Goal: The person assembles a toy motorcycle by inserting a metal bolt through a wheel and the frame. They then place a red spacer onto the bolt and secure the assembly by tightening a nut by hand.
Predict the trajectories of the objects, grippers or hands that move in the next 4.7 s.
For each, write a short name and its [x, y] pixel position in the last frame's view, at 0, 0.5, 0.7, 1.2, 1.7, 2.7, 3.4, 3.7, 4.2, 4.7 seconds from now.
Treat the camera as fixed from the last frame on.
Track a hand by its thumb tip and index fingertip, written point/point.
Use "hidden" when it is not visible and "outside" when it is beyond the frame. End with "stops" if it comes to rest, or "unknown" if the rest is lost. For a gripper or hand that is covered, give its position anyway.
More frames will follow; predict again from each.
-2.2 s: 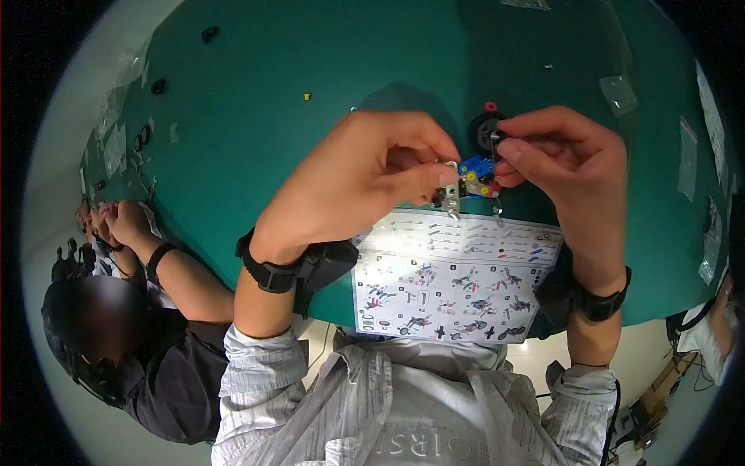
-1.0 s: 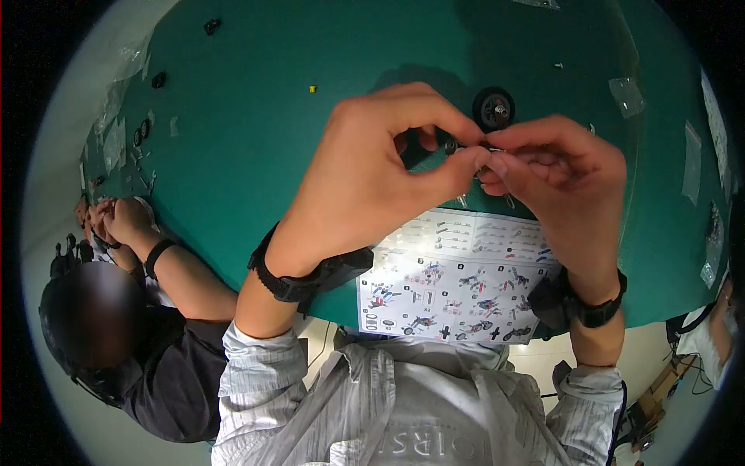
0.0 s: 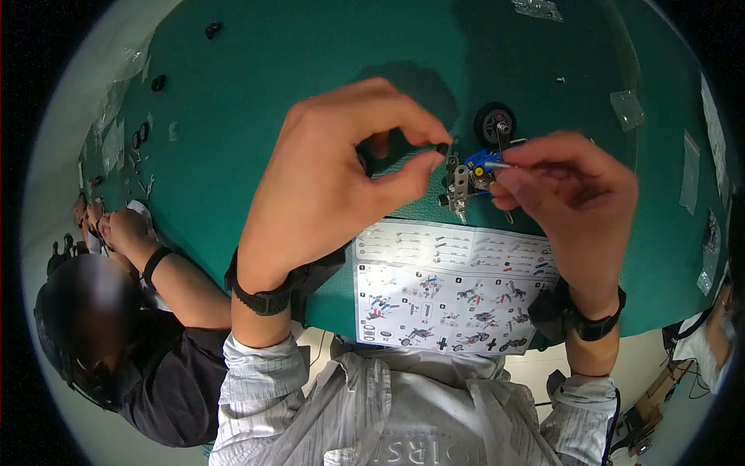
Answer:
toy motorcycle frame: [478, 172] [478, 175] [477, 174] [481, 177] [485, 182] [481, 184] [479, 191] [479, 180] [474, 219] [488, 233]
long metal bolt: [497, 165] [471, 180] [468, 180] [470, 185] [488, 179] [514, 197] [511, 199] [509, 190] [501, 206] [503, 222]
small black spacer: [442, 149] [452, 172] [454, 170] [462, 180] [481, 176] [502, 177] [499, 202] [502, 183] [497, 205] [510, 227]
left hand: [423, 161]/[436, 139] [435, 185]/[454, 163] [436, 184]/[451, 161] [453, 193]/[464, 170] [469, 190]/[477, 171] [460, 192]/[474, 164] [468, 225]/[478, 192] [479, 209]/[476, 160] [484, 229]/[478, 188] [481, 242]/[484, 208]
right hand: [512, 176]/[511, 154] [487, 197]/[486, 182] [485, 196]/[484, 180] [484, 204]/[485, 190] [500, 190]/[502, 178] [514, 211]/[523, 192] [510, 209]/[514, 180] [511, 198]/[519, 178] [495, 230]/[516, 205] [505, 246]/[519, 218]

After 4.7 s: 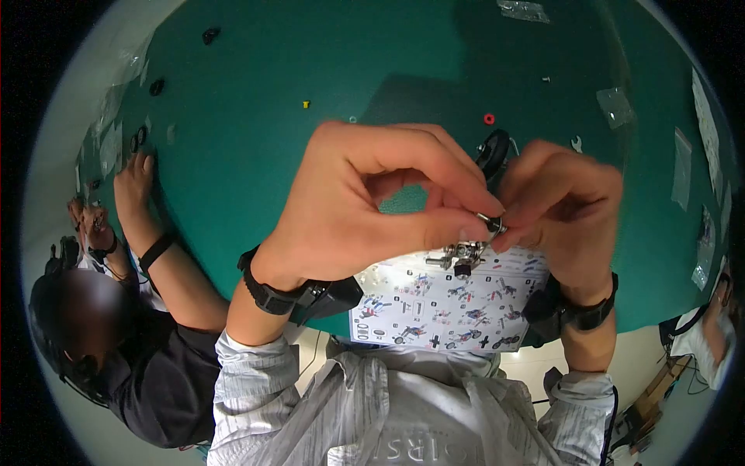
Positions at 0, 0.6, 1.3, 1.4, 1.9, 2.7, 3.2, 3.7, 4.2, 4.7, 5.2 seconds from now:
toy motorcycle frame: [473, 231] [479, 247] [469, 217] [467, 215] [462, 226] [467, 195] [476, 195] [462, 216] [472, 174] [480, 186] [505, 176]
long metal bolt: [488, 220] [490, 235] [500, 203] [494, 208] [488, 199] [479, 185] [506, 181] [498, 180] [522, 152] [515, 178] [510, 186]
small black spacer: [495, 225] [500, 242] [496, 204] [490, 206] [488, 201] [494, 179] [518, 177] [506, 172] [533, 150] [527, 178] [521, 188]
black wheel with gray hub: hidden [336, 162] hidden hidden hidden hidden hidden hidden [342, 172] [486, 175] [494, 181]
left hand: [466, 239]/[468, 206] [482, 258]/[485, 228] [470, 207]/[469, 180] [464, 212]/[464, 181] [445, 207]/[449, 178] [442, 195]/[449, 171] [413, 169]/[468, 151] [398, 177]/[441, 163] [340, 188]/[334, 141] [461, 219]/[469, 123] [480, 216]/[478, 128]
right hand: [491, 244]/[504, 216] [491, 258]/[511, 209] [499, 204]/[497, 180] [493, 213]/[494, 187] [484, 225]/[482, 186] [492, 194]/[488, 165] [516, 196]/[510, 161] [508, 187]/[498, 159] [528, 170]/[525, 134] [512, 197]/[527, 161] [512, 202]/[528, 183]

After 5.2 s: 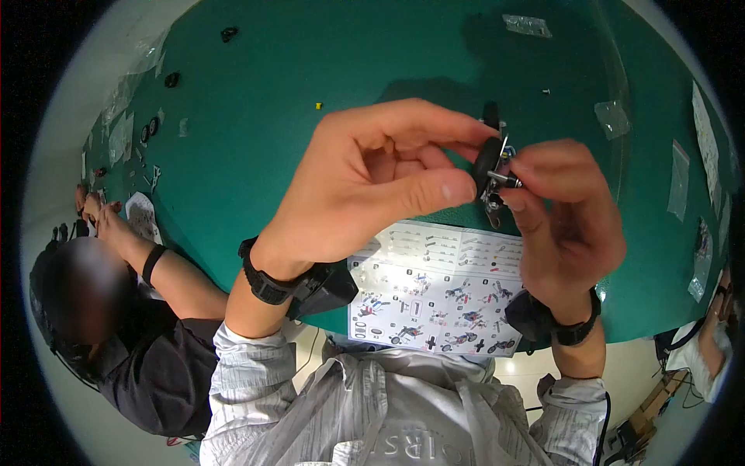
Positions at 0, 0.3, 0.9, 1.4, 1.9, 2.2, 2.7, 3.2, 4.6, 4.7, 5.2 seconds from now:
toy motorcycle frame: [498, 169] [472, 196] [486, 211] [491, 201] [491, 207] [495, 198] [502, 201] [494, 227] [513, 245] [518, 246] [522, 231]
long metal bolt: [503, 178] [516, 165] [518, 169] [515, 164] [510, 166] [526, 145] [519, 148] [513, 179] [524, 211] [527, 213] [528, 202]
small black spacer: [512, 181] [515, 165] [519, 169] [522, 163] [523, 165] [537, 145] [530, 144] [519, 173] [541, 210] [543, 213] [539, 203]
black wheel with gray hub: [485, 167] [492, 180] [494, 177] [498, 166] [462, 186] [462, 186] [454, 210] [483, 172] [492, 223] [501, 223] [532, 206]
left hand: [474, 198]/[475, 128] [468, 212]/[484, 139] [459, 183]/[470, 128] [458, 258]/[483, 186] [462, 186]/[471, 104] [416, 208]/[448, 166] [432, 218]/[442, 187] [444, 172]/[436, 135] [473, 248]/[500, 145] [475, 254]/[503, 149] [488, 239]/[502, 143]
right hand: [505, 193]/[519, 175] [516, 184]/[520, 159] [520, 188]/[525, 164] [519, 182]/[530, 160] [517, 183]/[529, 162] [538, 155]/[537, 140] [532, 157]/[537, 144] [520, 182]/[525, 176] [536, 221]/[550, 216] [537, 224]/[552, 223] [535, 220]/[551, 213]

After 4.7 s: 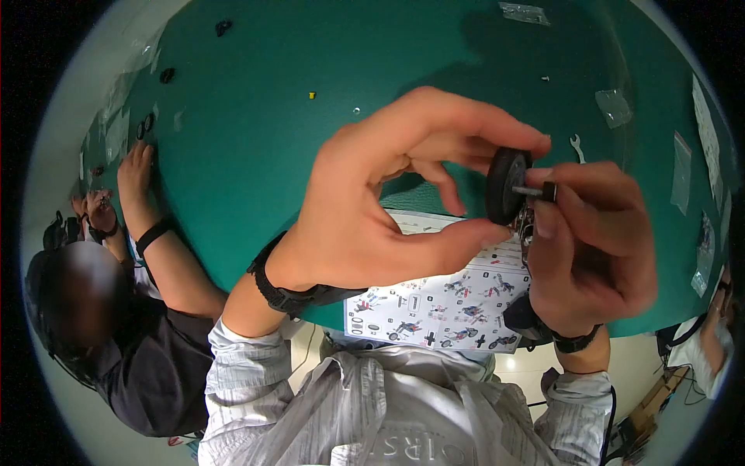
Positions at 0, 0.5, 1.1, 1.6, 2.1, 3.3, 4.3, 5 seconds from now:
toy motorcycle frame: [523, 227] [526, 210] [517, 232] [524, 237] [532, 231] [523, 221] [537, 166] [541, 165]
long metal bolt: [531, 191] [532, 180] [538, 184] [541, 173] [542, 189] [532, 215] [531, 202] [527, 205]
small black spacer: [548, 191] [543, 180] [549, 178] [542, 172] [552, 188] [541, 219] [539, 205] [534, 208]
black wheel with gray hub: [506, 186] [541, 161] [532, 191] [525, 191] [530, 186] [518, 201] [542, 166] [556, 142]
left hand: [476, 237]/[503, 125] [489, 221]/[502, 115] [473, 202]/[478, 116] [484, 229]/[501, 161] [510, 251]/[489, 140] [477, 289]/[504, 138] [508, 260]/[494, 104] [382, 316]/[470, 224]
right hand: [542, 204]/[559, 201] [540, 200]/[558, 190] [545, 197]/[554, 185] [542, 190]/[550, 193] [544, 208]/[562, 212] [527, 235]/[558, 235] [524, 224]/[560, 215] [523, 228]/[555, 222]

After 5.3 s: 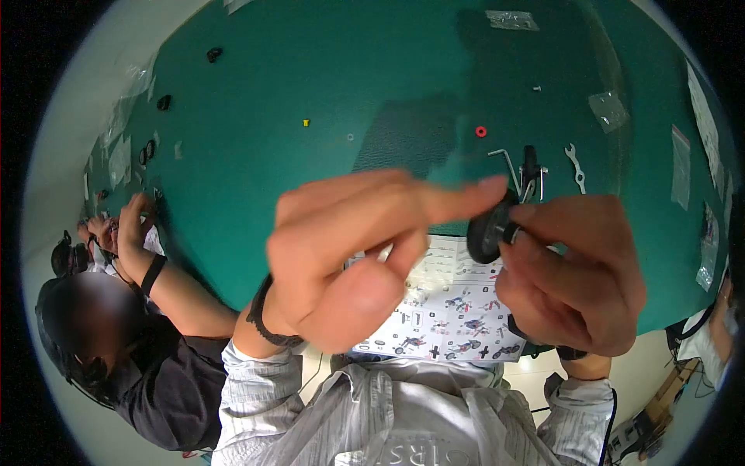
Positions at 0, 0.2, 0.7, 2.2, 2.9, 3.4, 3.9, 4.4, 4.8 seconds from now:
toy motorcycle frame: [529, 196] [526, 194] [530, 172] [480, 234] [462, 246] [464, 255] [463, 260] [455, 246] [448, 175]
long metal bolt: [505, 231] [506, 227] [515, 190] [493, 212] hidden hidden hidden hidden hidden
small black spacer: [510, 233] [509, 230] [520, 191] [501, 207] hidden hidden hidden hidden hidden
black wheel with gray hub: [490, 228] [491, 222] [502, 187] [484, 211] [488, 224] [487, 230] [486, 229] [475, 221] [481, 227]
left hand: [379, 256]/[448, 171] [379, 213]/[368, 174] [387, 194]/[384, 174] [458, 211]/[448, 189] [453, 216]/[455, 206] [447, 218]/[449, 209] [433, 224]/[448, 205] [452, 224]/[451, 206] [449, 229]/[454, 209]
right hand: [507, 245]/[528, 251] [513, 241]/[526, 246] [519, 212]/[529, 208] [498, 230]/[512, 190] [478, 277]/[483, 172] [469, 288]/[480, 178] [476, 280]/[475, 163] [478, 267]/[480, 174] [469, 270]/[484, 150]

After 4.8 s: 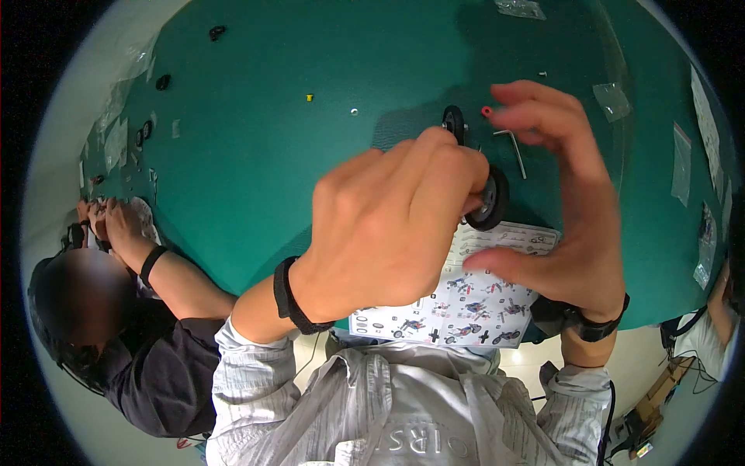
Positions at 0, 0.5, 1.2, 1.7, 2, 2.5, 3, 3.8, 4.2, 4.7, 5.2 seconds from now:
toy motorcycle frame: [456, 146] [447, 129] [485, 156] [465, 148] [471, 185] [478, 202] [476, 228] [446, 210] [463, 228] [473, 233] [462, 217]
long metal bolt: hidden hidden [488, 158] [491, 167] [501, 179] [511, 186] [500, 163] hidden hidden [458, 180] [450, 161]
black wheel with gray hub: [489, 198] [476, 182] [473, 151] [477, 174] [484, 178] [495, 188] [495, 188] [438, 149] [464, 175] [461, 180] [451, 162]
left hand: [456, 201]/[463, 178] [451, 171]/[446, 160] [464, 153]/[471, 127] [474, 165]/[474, 161] [497, 213]/[473, 130] [472, 178]/[460, 169] [463, 188]/[472, 141] [454, 162]/[449, 108] [457, 159]/[448, 142] [450, 153]/[436, 141] [445, 138]/[431, 130]
right hand: [476, 242]/[494, 120] [494, 210]/[498, 183] [495, 173]/[505, 161] [489, 190]/[504, 169] [496, 199]/[520, 187] [502, 196]/[530, 196] [504, 181]/[512, 169] [452, 215]/[467, 147] [451, 207]/[466, 153] [471, 214]/[468, 167] [459, 203]/[461, 154]

